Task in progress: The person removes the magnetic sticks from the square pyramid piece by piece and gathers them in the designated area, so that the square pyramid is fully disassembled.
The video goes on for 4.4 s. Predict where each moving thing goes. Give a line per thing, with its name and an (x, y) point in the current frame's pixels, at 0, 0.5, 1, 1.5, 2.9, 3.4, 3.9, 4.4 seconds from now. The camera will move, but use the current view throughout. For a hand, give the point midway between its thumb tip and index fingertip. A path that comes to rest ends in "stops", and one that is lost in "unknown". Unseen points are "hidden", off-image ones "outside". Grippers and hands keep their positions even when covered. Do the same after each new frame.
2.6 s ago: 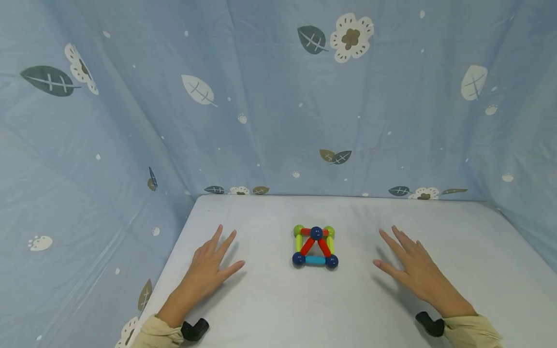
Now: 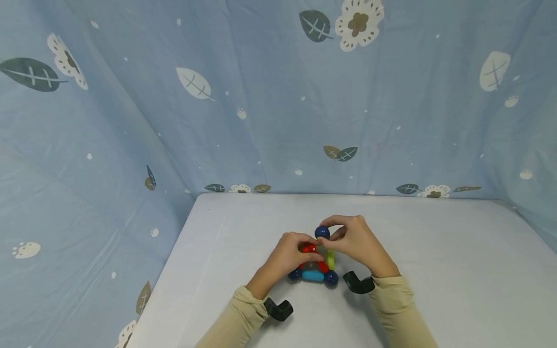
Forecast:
dark blue magnetic ball: (322, 233) (317, 238) (312, 239) (329, 221) (327, 218) (328, 218) stops
dark blue magnetic ball: (294, 275) (292, 278) (288, 285) stops
right hand: (318, 238) (313, 241) (308, 244) (326, 224) (327, 218) (327, 218) (345, 209) (319, 243)

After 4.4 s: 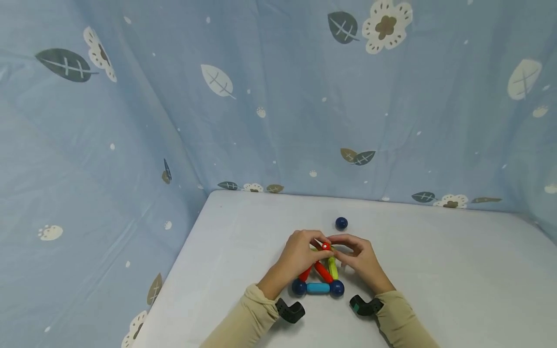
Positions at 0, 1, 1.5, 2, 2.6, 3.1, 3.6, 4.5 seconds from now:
red magnetic stick: (326, 246) (327, 244) (329, 242) (308, 217) (265, 233) (245, 237) stops
left hand: (332, 251) (331, 250) (331, 246) (311, 222) (264, 236) (241, 241) (257, 234) (307, 260)
right hand: (332, 246) (326, 252) stops

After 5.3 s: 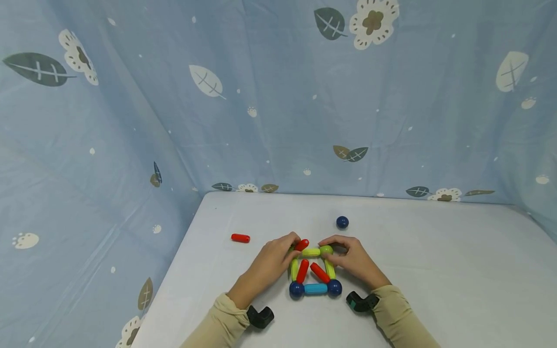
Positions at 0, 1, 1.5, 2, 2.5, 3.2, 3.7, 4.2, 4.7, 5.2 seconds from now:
red magnetic stick: (301, 246) (281, 240) (247, 245) (247, 249) stops
red magnetic stick: (302, 271) (302, 271) (302, 271) (302, 271) (302, 271) (303, 271) (304, 272) (305, 271) (284, 256) (228, 254)
left hand: (300, 252) (276, 245) (241, 250) (241, 254) (259, 251) (303, 277) (305, 279) (305, 277) (280, 262) (221, 259)

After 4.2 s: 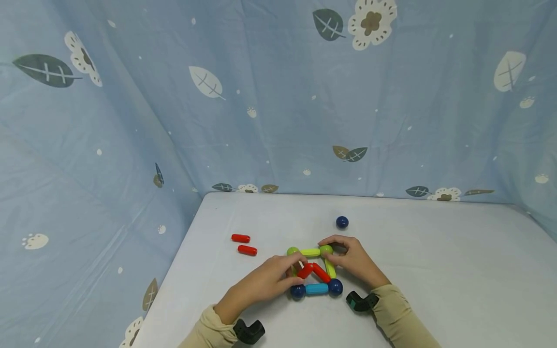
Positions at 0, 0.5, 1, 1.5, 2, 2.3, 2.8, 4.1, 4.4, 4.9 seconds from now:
red magnetic stick: (305, 271) (284, 256) (228, 254) stops
left hand: (305, 277) (280, 262) (222, 259) (221, 264) (237, 256) (268, 259) (320, 276) (327, 290) (327, 292) (329, 284)

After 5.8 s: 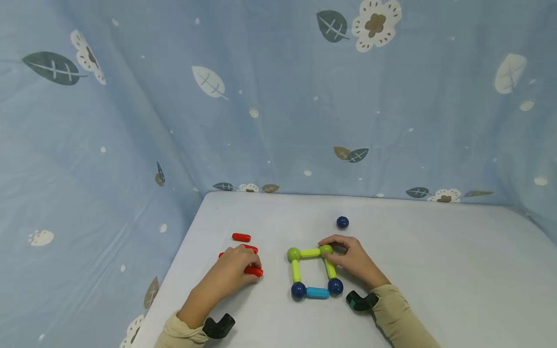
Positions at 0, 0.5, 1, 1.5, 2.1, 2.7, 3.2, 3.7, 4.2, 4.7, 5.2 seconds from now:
light blue magnetic stick: (318, 293) (318, 293) (318, 293) (301, 289) (295, 281) (291, 274) (287, 269) (281, 266) (264, 225) (265, 228) (262, 229)
dark blue magnetic ball: (298, 290) (298, 290) (296, 291) (291, 273) (299, 267) (299, 263) stops
green stick-and-ball magnetic frame: (331, 269) (331, 269) (331, 269) (319, 266) (333, 289) (332, 293) (335, 288) stops
left hand: (258, 278) (254, 278) (296, 299) (303, 290) (303, 277) (296, 272) (290, 275) (285, 269) (265, 228) stops
right hand: (319, 253) (319, 252) (319, 254) (321, 261) (321, 257) (316, 274) (316, 272) stops

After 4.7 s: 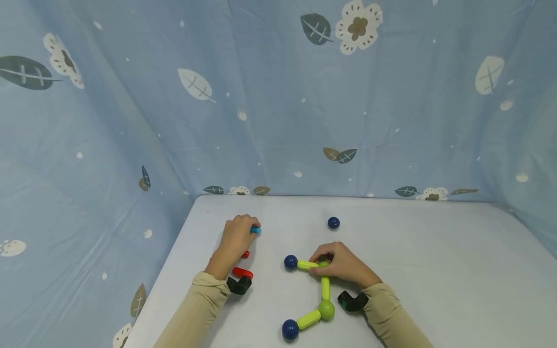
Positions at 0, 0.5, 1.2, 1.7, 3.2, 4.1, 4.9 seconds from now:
dark blue magnetic ball: (291, 262) (291, 262) (292, 255) (301, 262) (314, 265) (314, 265) (318, 258)
green stick-and-ball magnetic frame: (326, 289) (326, 289) (323, 287) (319, 295) (293, 291) (298, 292) (301, 291)
left hand: (256, 232) (259, 232) (298, 317) (293, 296) (301, 279) (305, 297) (301, 301)

